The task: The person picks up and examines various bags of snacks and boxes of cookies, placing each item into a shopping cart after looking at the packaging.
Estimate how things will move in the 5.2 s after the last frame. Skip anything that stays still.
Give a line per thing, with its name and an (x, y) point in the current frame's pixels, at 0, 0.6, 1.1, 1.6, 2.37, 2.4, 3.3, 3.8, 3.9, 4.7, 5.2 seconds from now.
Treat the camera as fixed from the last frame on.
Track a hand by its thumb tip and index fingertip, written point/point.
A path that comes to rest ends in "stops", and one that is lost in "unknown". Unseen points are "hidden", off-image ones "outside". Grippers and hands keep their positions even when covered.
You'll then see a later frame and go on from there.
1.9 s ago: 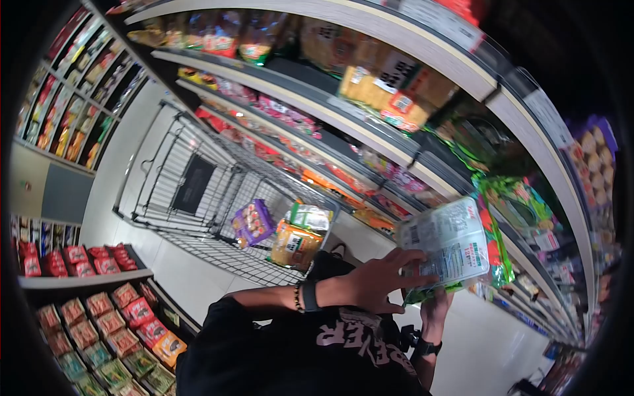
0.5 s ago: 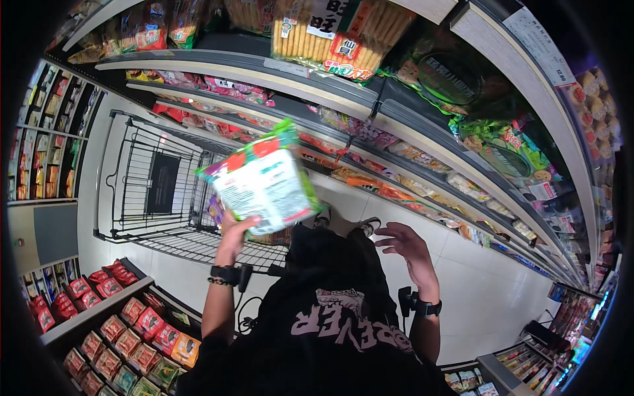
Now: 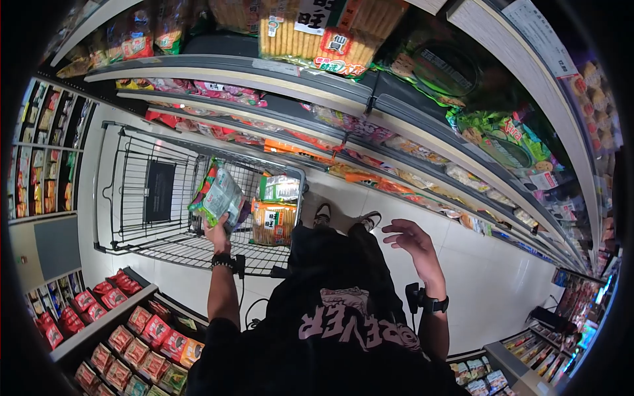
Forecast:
green and red snack bag: (217, 196) (245, 173) stops
pastel sandwich cookie bag: hidden hidden (575, 216) (575, 216) (578, 221) (579, 221) (571, 254) (490, 222) (483, 219) (456, 223) (452, 240)
wire shopping cart: (198, 203) (198, 203) (198, 203) (209, 192) (225, 201) (226, 201) (234, 201) stops
left hand: (226, 214)/(213, 207) (273, 204)/(275, 203) (294, 212)/(301, 217) (311, 232)/(292, 215) (326, 238)/(295, 219) (327, 239)/(296, 220) (421, 238)/(425, 211) (464, 246)/(457, 216) (466, 242)/(457, 214) (443, 247)/(432, 220) (426, 238)/(427, 221)
right hand: (400, 238)/(394, 223) (404, 250)/(400, 234) (446, 234)/(448, 219) (569, 217)/(578, 217) (581, 212)/(578, 211) (581, 213)/(578, 212) (571, 258)/(568, 248) (506, 236)/(516, 211) (493, 242)/(495, 210) (464, 248)/(465, 215) (484, 286)/(483, 247)

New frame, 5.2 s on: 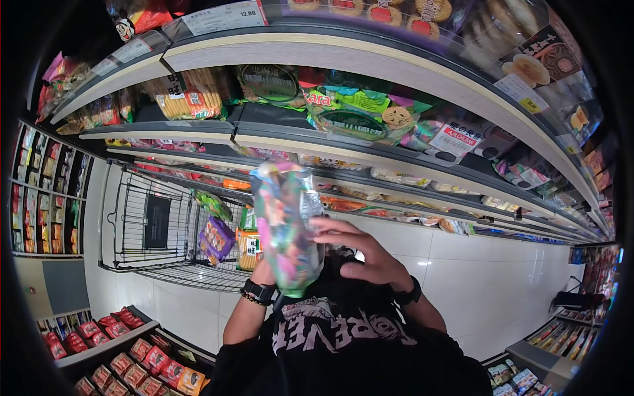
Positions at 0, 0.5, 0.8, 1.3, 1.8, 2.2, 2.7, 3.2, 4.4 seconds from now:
pastel sandwich cookie bag: (287, 228) (315, 231) (306, 229) (269, 233) (204, 247) (225, 251) (293, 263) stops
wire shopping cart: (190, 226) (190, 226) (190, 226) (190, 226) (190, 226) (190, 226) (202, 240) (206, 238) (268, 240)
left hand: (274, 231)/(292, 219) (282, 214)/(299, 211) (299, 242)/(290, 217) (262, 246)/(261, 227) (205, 253)/(203, 249) (226, 263)/(223, 252) (273, 268)/(264, 251) (267, 278)/(260, 265) (343, 287)/(318, 279)
right hand: (339, 277)/(318, 231) (332, 231)/(339, 202) (326, 239)/(335, 204) (299, 244)/(301, 212) (286, 244)/(283, 228) (309, 253)/(309, 238) (401, 276)/(400, 260) (441, 271)/(440, 256) unknown

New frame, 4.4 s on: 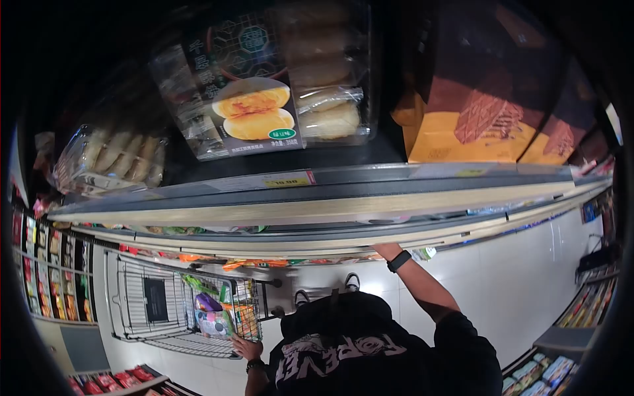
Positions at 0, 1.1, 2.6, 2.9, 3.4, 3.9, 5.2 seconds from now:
clear rice cracker pack with yellow label: hidden hidden (269, 278) (257, 277) (253, 275) (285, 276) (287, 288)
left hand: (256, 340)/(231, 333) (270, 336)/(248, 331) (256, 312)/(258, 293) (234, 308)/(243, 289) (229, 307)/(235, 290) (230, 294)/(234, 272) (231, 322)/(231, 303)

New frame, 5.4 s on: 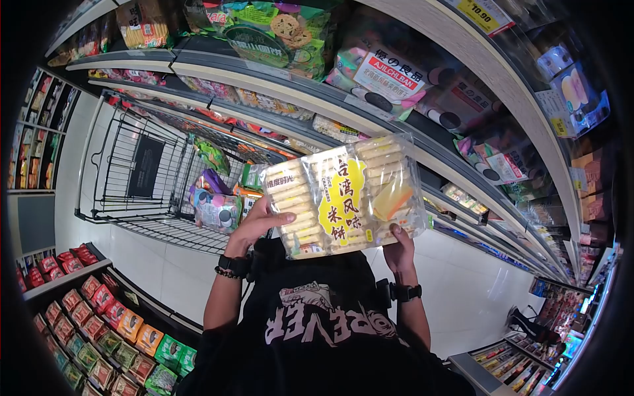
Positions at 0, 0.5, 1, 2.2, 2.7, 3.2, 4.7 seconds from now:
clear rice cracker pack with yellow label: (342, 196) (339, 195) (337, 193) (252, 186) (222, 190) (187, 200) (227, 214)
wire shopping cart: (178, 181) (178, 181) (178, 181) (178, 181) (178, 181) (178, 181) (204, 193)
right hand: (396, 227)/(389, 214) (396, 225)/(392, 208) (394, 224)/(390, 206) (315, 205)/(314, 175) (307, 206)/(296, 189) (317, 211)/(309, 200) (461, 219)/(463, 208)

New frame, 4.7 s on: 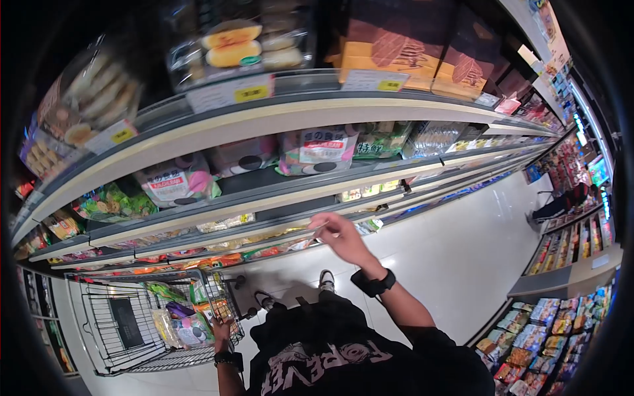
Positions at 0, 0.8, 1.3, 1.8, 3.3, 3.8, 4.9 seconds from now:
green and clear cracker bag: (381, 142) (381, 142) (381, 142) (382, 140) (429, 176) (380, 228) (366, 227)
wire shopping cart: (157, 322) (180, 321) (189, 322) stops
left hand: (231, 318)/(217, 312) (265, 334)/(237, 328) (279, 337)/(255, 327) (288, 338)/(267, 328) (300, 320)/(278, 308) (381, 270)/(363, 247) (356, 253)/(337, 240)
right hand: (319, 232)/(312, 222) (385, 171)/(381, 153) (409, 131)/(414, 115) (395, 117)/(397, 107) (443, 177)/(451, 177) (410, 212)/(416, 185) (403, 235)/(396, 206)

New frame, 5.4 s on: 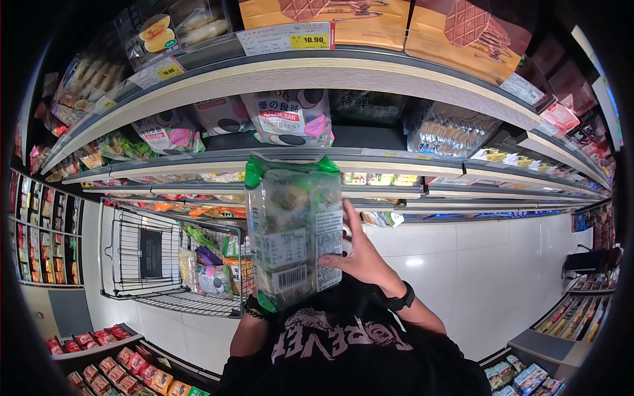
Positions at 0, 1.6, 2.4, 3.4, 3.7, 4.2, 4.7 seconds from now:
green and clear cracker bag: (294, 233) (215, 245) (189, 248) (238, 284) stops
wire shopping cart: (178, 260) (178, 260) (178, 260) (183, 266) (185, 264) (195, 256) (209, 255)
left hand: (274, 238)/(289, 233) (263, 257)/(259, 236) (219, 274)/(219, 269) (256, 283)/(243, 276) (260, 283)/(244, 278) (278, 285)/(275, 287) (301, 282)/(297, 285)
right hand: (320, 258)/(341, 204) (298, 256)/(307, 221) (269, 272)/(274, 250) (397, 342)/(403, 328) (421, 310)/(427, 291) (558, 137)/(570, 94) (522, 17)/(529, 44)

